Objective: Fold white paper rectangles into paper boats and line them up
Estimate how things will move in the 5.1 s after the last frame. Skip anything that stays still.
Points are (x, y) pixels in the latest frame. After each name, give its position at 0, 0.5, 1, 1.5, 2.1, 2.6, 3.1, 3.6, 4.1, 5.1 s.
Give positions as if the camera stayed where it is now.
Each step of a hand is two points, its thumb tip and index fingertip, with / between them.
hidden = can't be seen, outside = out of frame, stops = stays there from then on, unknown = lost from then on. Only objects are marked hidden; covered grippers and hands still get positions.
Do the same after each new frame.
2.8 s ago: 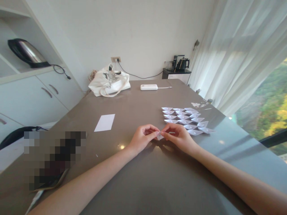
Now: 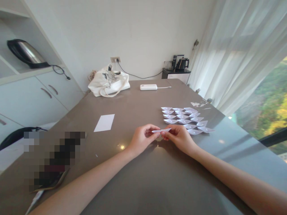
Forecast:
left hand: (161, 134)/(160, 132) (162, 135)/(159, 137) (161, 133)/(158, 137) (162, 134)/(160, 141) (160, 130)/(160, 138) (163, 135)/(161, 132) stops

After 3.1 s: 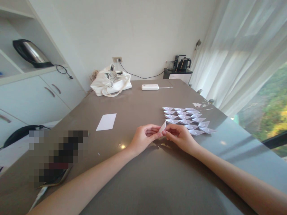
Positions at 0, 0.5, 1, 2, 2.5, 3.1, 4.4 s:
white folded paper boat: (162, 128) (163, 128) (163, 127) (163, 127) (163, 128) (163, 127) (164, 136)
left hand: (164, 135)/(163, 129) (164, 134)/(162, 130) (164, 133)/(163, 130) (164, 133)/(162, 130) (163, 136)/(163, 131) (164, 134)/(163, 130) (163, 138)/(167, 137)
right hand: (163, 132)/(163, 136) (163, 133)/(163, 135) (162, 132)/(163, 134) (163, 132)/(162, 135) (162, 133)/(163, 136) (163, 132)/(163, 135) (162, 139)/(164, 137)

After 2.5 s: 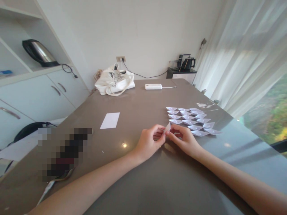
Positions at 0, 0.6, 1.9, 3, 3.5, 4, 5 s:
white folded paper boat: (167, 128) (167, 127) (168, 137) (165, 132) (165, 132) (163, 130) (161, 126)
left hand: (167, 136)/(167, 131) (168, 134)/(167, 130) (167, 139)/(171, 137) (163, 131)/(165, 130) (164, 133)/(165, 131) (160, 129)/(165, 128) (160, 128)/(160, 130)
right hand: (166, 133)/(166, 136) (167, 132)/(166, 135) (166, 139)/(168, 137) (167, 131)/(167, 135) (171, 131)/(169, 135) (170, 130)/(169, 133) (167, 134)/(162, 129)

